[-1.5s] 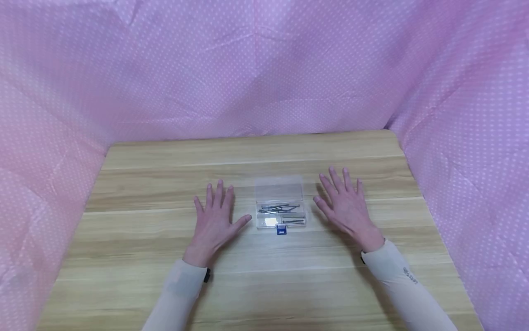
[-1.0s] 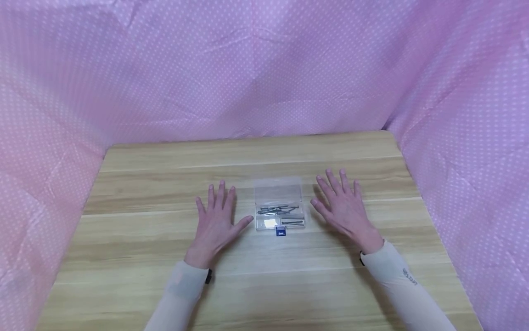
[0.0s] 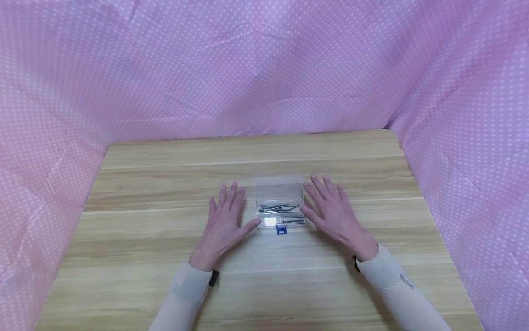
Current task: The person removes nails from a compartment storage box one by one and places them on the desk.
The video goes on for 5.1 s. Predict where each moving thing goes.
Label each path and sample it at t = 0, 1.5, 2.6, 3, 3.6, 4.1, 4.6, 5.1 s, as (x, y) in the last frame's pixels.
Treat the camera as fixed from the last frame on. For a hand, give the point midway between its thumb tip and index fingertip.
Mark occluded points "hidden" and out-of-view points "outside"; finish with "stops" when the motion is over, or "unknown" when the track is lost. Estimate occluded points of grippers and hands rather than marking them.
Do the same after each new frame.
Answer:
silver metal nail: (293, 221) (293, 221) hidden hidden hidden (291, 220) (294, 218) (298, 211)
left hand: (249, 206) (259, 215) stops
right hand: (303, 197) (289, 223) (287, 223) (286, 224) (286, 224) (287, 223) (288, 218) (290, 214)

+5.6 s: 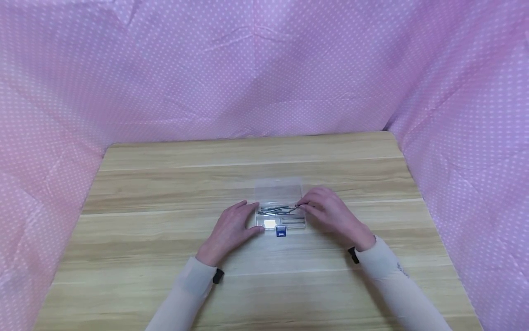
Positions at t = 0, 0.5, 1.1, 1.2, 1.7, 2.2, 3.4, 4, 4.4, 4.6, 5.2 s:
silver metal nail: (304, 203) (315, 197) (323, 194) (323, 194) (323, 193) (323, 193) hidden hidden (323, 194) stops
right hand: (299, 209) (312, 202) (319, 197) (319, 196) (317, 194) (316, 193) (314, 200) (303, 214) (297, 219) (295, 221) (294, 222)

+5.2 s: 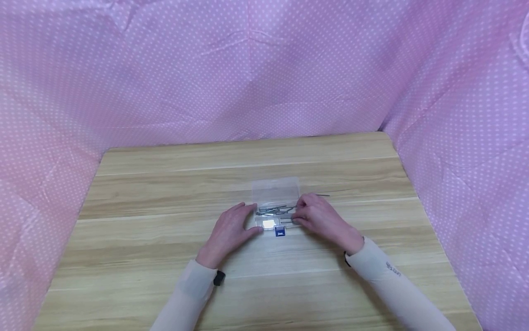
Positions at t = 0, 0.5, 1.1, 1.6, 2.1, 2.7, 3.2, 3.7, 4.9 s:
silver metal nail: (290, 219) (290, 219) (291, 220) (290, 219) (290, 221) (290, 220) (291, 222) (293, 219) (299, 212)
right hand: (292, 223) (292, 223) (291, 222) (291, 219) (291, 220) (292, 222) (293, 220) (293, 219) (299, 214)

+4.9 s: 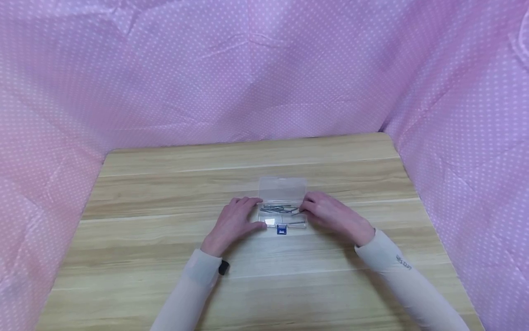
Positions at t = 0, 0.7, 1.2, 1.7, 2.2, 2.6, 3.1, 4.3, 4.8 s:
silver metal nail: (300, 212) (309, 209) (315, 203) (318, 201) stops
right hand: (300, 215) (310, 211) (315, 206) (319, 203) (320, 202) (320, 202) (319, 201) (312, 209) (306, 216)

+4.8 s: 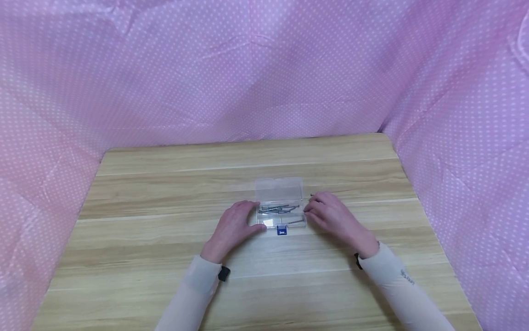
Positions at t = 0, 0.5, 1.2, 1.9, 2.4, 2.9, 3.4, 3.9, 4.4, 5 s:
silver metal nail: (295, 222) (295, 222) (295, 222) (295, 222) (294, 222) (294, 222) (295, 220) (297, 217) (302, 213) (309, 208)
right hand: (305, 216) (299, 221) (296, 224) (294, 224) (295, 222) (296, 222) (297, 221) (299, 220) (305, 217) (313, 211)

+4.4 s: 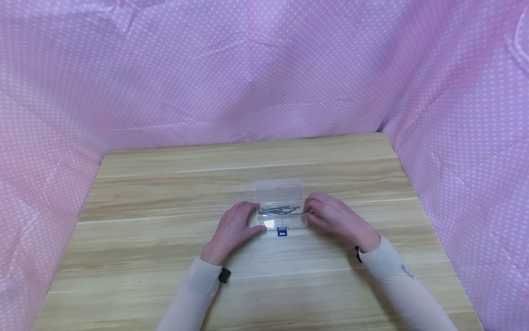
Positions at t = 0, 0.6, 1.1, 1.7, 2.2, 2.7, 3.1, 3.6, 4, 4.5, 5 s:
silver metal nail: (302, 213) (308, 209) (314, 205) (318, 202) (318, 203) (317, 204) (317, 204) (318, 204) (318, 204) hidden hidden
right hand: (304, 217) (312, 212) (318, 208) (322, 205) (322, 205) (321, 204) (321, 205) (319, 203) (312, 203) (301, 208) (293, 210)

